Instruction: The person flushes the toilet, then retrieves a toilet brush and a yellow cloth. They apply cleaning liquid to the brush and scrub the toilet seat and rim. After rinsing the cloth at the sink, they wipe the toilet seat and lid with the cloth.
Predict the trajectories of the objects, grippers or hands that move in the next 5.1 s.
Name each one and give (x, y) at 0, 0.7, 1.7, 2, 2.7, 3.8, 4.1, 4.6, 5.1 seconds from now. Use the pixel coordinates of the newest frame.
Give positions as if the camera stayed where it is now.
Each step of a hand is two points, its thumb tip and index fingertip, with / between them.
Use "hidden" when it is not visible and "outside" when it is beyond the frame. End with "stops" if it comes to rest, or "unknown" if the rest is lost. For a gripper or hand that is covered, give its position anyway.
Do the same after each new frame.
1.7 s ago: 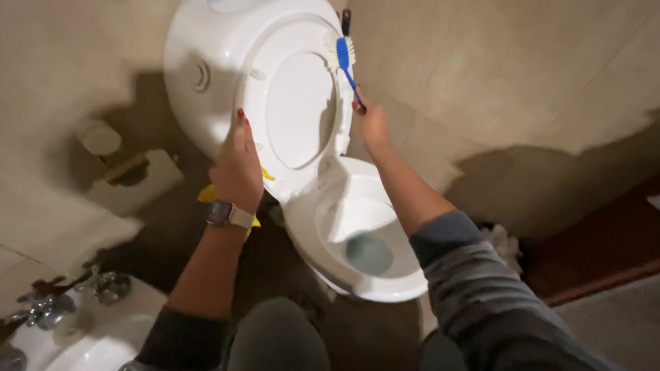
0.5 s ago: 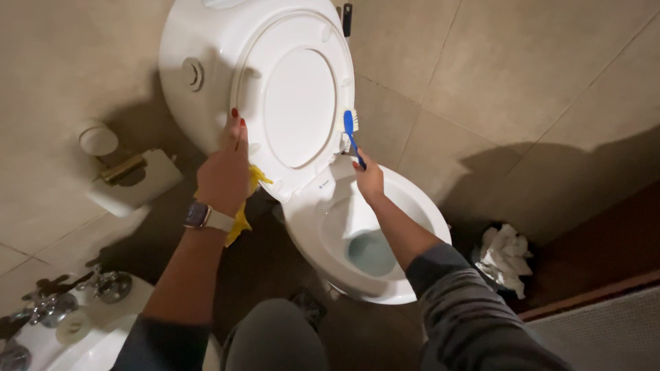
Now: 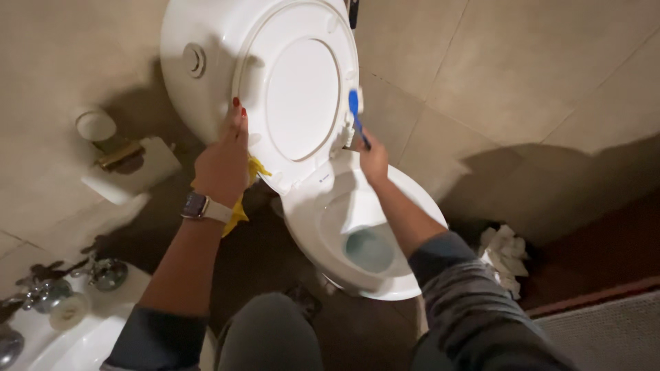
blue scrub brush: (356, 111) (340, 156) (336, 174) (352, 163) (335, 169) (320, 188) (321, 183) (304, 231) (293, 203)
yellow cloth: (243, 192) (249, 189) (249, 197) (250, 196) (250, 198) (252, 195) (260, 189) (266, 172) (270, 173)
left hand: (234, 156)/(239, 110) (240, 156)/(239, 107) (243, 162)/(240, 113) (243, 167)/(238, 112) (243, 169)/(239, 111) (239, 157)/(241, 108) (244, 155)/(240, 109) (248, 165)/(242, 118) (248, 160)/(239, 118)
right hand: (361, 142)/(364, 129) (346, 185)/(348, 170) (358, 200)/(352, 186) (364, 177)/(364, 175) (348, 185)/(347, 183) (343, 206)/(337, 201) (341, 201)/(339, 199) (338, 245)/(323, 233) (323, 219)/(314, 212)

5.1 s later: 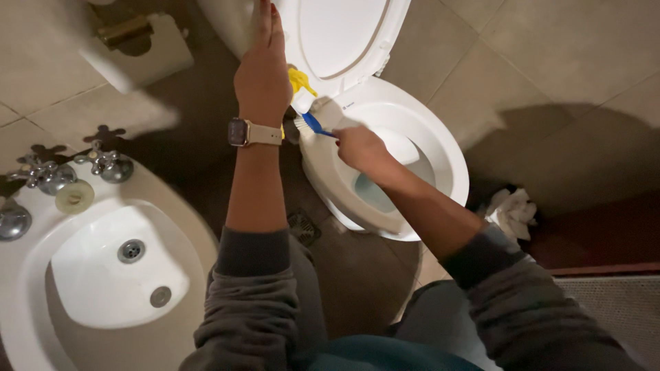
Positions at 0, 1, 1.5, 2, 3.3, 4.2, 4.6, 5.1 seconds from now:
blue scrub brush: (315, 126) (337, 188) (389, 223) (437, 229) (452, 231) (386, 94) (385, 96) (360, 98)
yellow cloth: (296, 85) (301, 97) (317, 94) (364, 125) (363, 123) (338, 109) (335, 110) (341, 120)
left hand: (273, 64)/(270, 6) (289, 66)/(273, 10) (290, 78)/(292, 12) (360, 107)/(376, 59) (359, 104)/(380, 60) (331, 91)/(346, 41) (330, 92)/(344, 43) (339, 102)/(354, 59)
right hand: (344, 149)/(334, 140) (375, 221)/(358, 195) (419, 259)/(410, 243) (469, 269)/(461, 246) (471, 280)/(471, 256) (392, 119)/(391, 119) (392, 119)/(389, 119) (384, 122)/(379, 115)

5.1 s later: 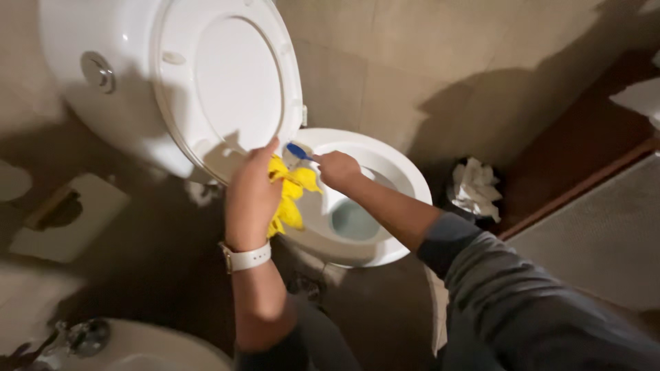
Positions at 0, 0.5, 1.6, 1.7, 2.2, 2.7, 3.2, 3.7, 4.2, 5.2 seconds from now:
blue scrub brush: (300, 154) (305, 144) (301, 161) (299, 161) (300, 161) (300, 129) (308, 117) (302, 133) (304, 76) (293, 51)
yellow cloth: (289, 192) (274, 200) (230, 195) (230, 196) (230, 199) (234, 197) stops
left hand: (279, 178)/(275, 138) (265, 189)/(255, 155) (213, 185)/(183, 146) stops
right hand: (330, 164)/(324, 160) (331, 163)/(329, 160) (325, 179)/(320, 168) (325, 178)/(320, 168) (322, 174)/(319, 170) (313, 151)/(313, 142) (325, 144)/(323, 133) (317, 146)/(316, 143) (323, 96)/(320, 96) (317, 83)/(310, 70)

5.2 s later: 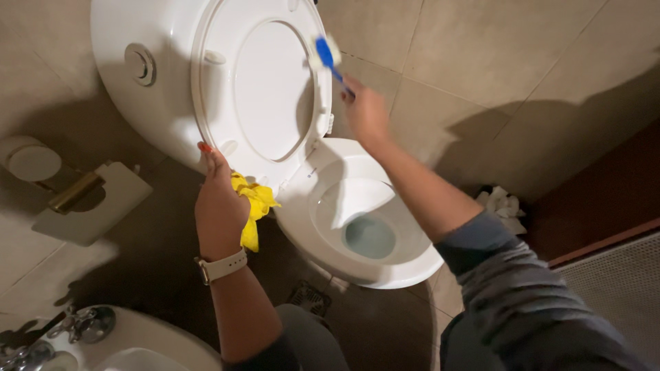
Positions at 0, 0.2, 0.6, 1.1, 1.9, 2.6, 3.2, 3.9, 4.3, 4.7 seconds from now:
blue scrub brush: (329, 61) (318, 21) (330, 68) (306, 32) (283, 24) (247, 53) (241, 114) (233, 132) (233, 111) (240, 145)
right hand: (350, 96)/(344, 81) (342, 62)/(338, 41) (346, 93)/(344, 85) (319, 76)/(323, 57) (306, 65)/(304, 42) (296, 118)/(281, 86) (274, 188)/(264, 153) (273, 181)/(264, 155) (276, 162)/(267, 137) (289, 187)/(272, 163)

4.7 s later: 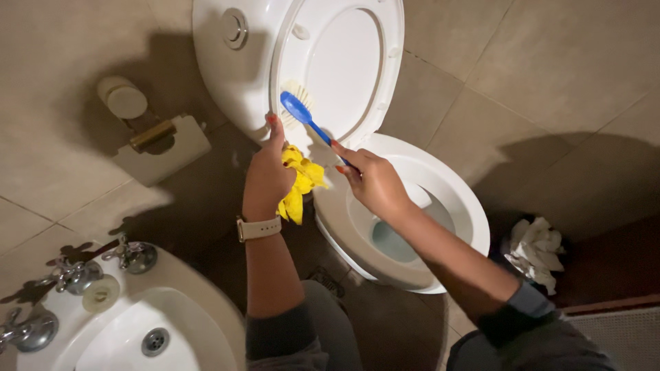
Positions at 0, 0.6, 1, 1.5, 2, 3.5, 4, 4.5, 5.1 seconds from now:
blue scrub brush: (307, 120) (320, 127) (309, 159) (331, 156) (355, 166) (342, 188) (333, 188) (354, 226) (360, 168)
right hand: (344, 169)/(333, 142) (363, 187)/(346, 159) (334, 205)/(328, 182) (383, 189)/(358, 170) (386, 195)/(376, 179) (362, 208)/(357, 202) (357, 205)/(349, 197) (388, 245)/(378, 236) (385, 178)/(381, 171)

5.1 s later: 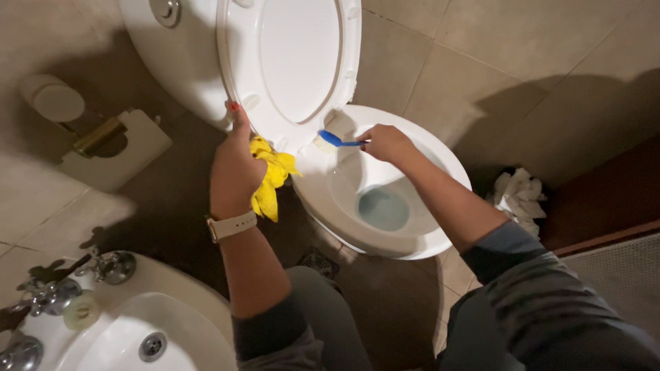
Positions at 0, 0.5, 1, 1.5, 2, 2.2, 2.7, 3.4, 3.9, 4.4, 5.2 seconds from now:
blue scrub brush: (336, 141) (341, 127) (360, 120) (377, 114) (446, 148) (460, 168) (454, 235) (317, 196) (417, 231) (445, 147) (424, 129)
right hand: (363, 148)/(359, 142) (365, 137)/(363, 132) (378, 129)/(376, 129) (396, 124)/(400, 125) (474, 161)/(468, 153) (491, 182)/(486, 174) (496, 262)/(485, 246) (346, 225)/(341, 208) (456, 237)/(444, 227) (473, 158)/(465, 147) (445, 139)/(440, 135)

